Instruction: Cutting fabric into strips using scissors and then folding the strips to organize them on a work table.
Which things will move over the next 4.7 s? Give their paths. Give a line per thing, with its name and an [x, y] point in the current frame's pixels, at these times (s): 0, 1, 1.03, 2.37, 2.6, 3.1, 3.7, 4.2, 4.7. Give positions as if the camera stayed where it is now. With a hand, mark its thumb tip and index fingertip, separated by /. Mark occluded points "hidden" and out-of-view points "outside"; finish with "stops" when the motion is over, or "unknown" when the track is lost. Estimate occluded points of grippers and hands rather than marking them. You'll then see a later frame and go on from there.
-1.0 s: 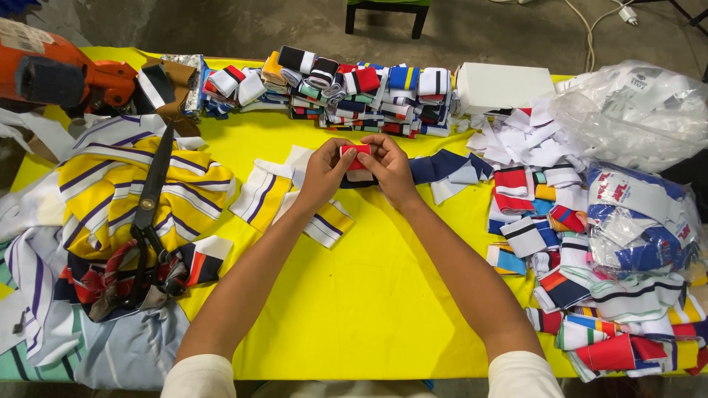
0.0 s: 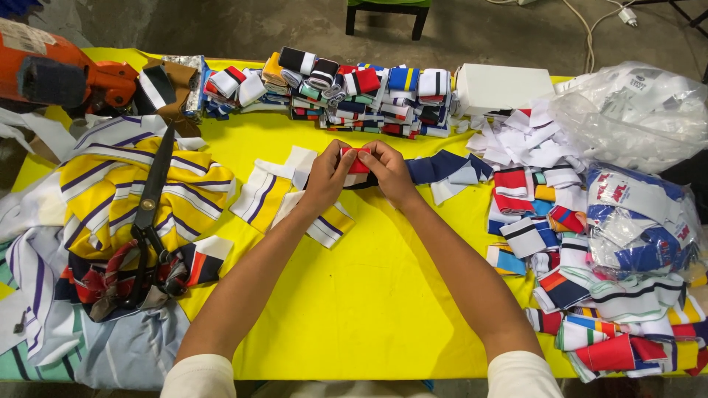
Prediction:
left hand: [353, 151]/[357, 154] [332, 140]/[347, 141] [331, 140]/[347, 141] [353, 156]/[350, 147] [352, 155]/[348, 147] [350, 152]/[348, 149] [344, 147]/[346, 151] stops
right hand: [358, 151]/[358, 160] [364, 154]/[366, 144] [363, 154]/[367, 143] [359, 155]/[359, 145] [355, 155]/[356, 145] [352, 159]/[351, 152] [350, 161]/[349, 156] stops

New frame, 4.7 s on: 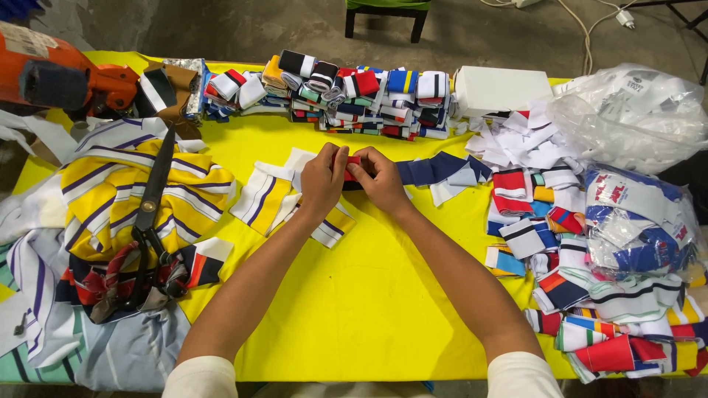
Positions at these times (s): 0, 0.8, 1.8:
red and white folded fabric strip: [352, 168] [352, 166] [433, 65]
right hand: [350, 164]/[349, 164] [354, 162]/[351, 159] [434, 76]/[441, 70]

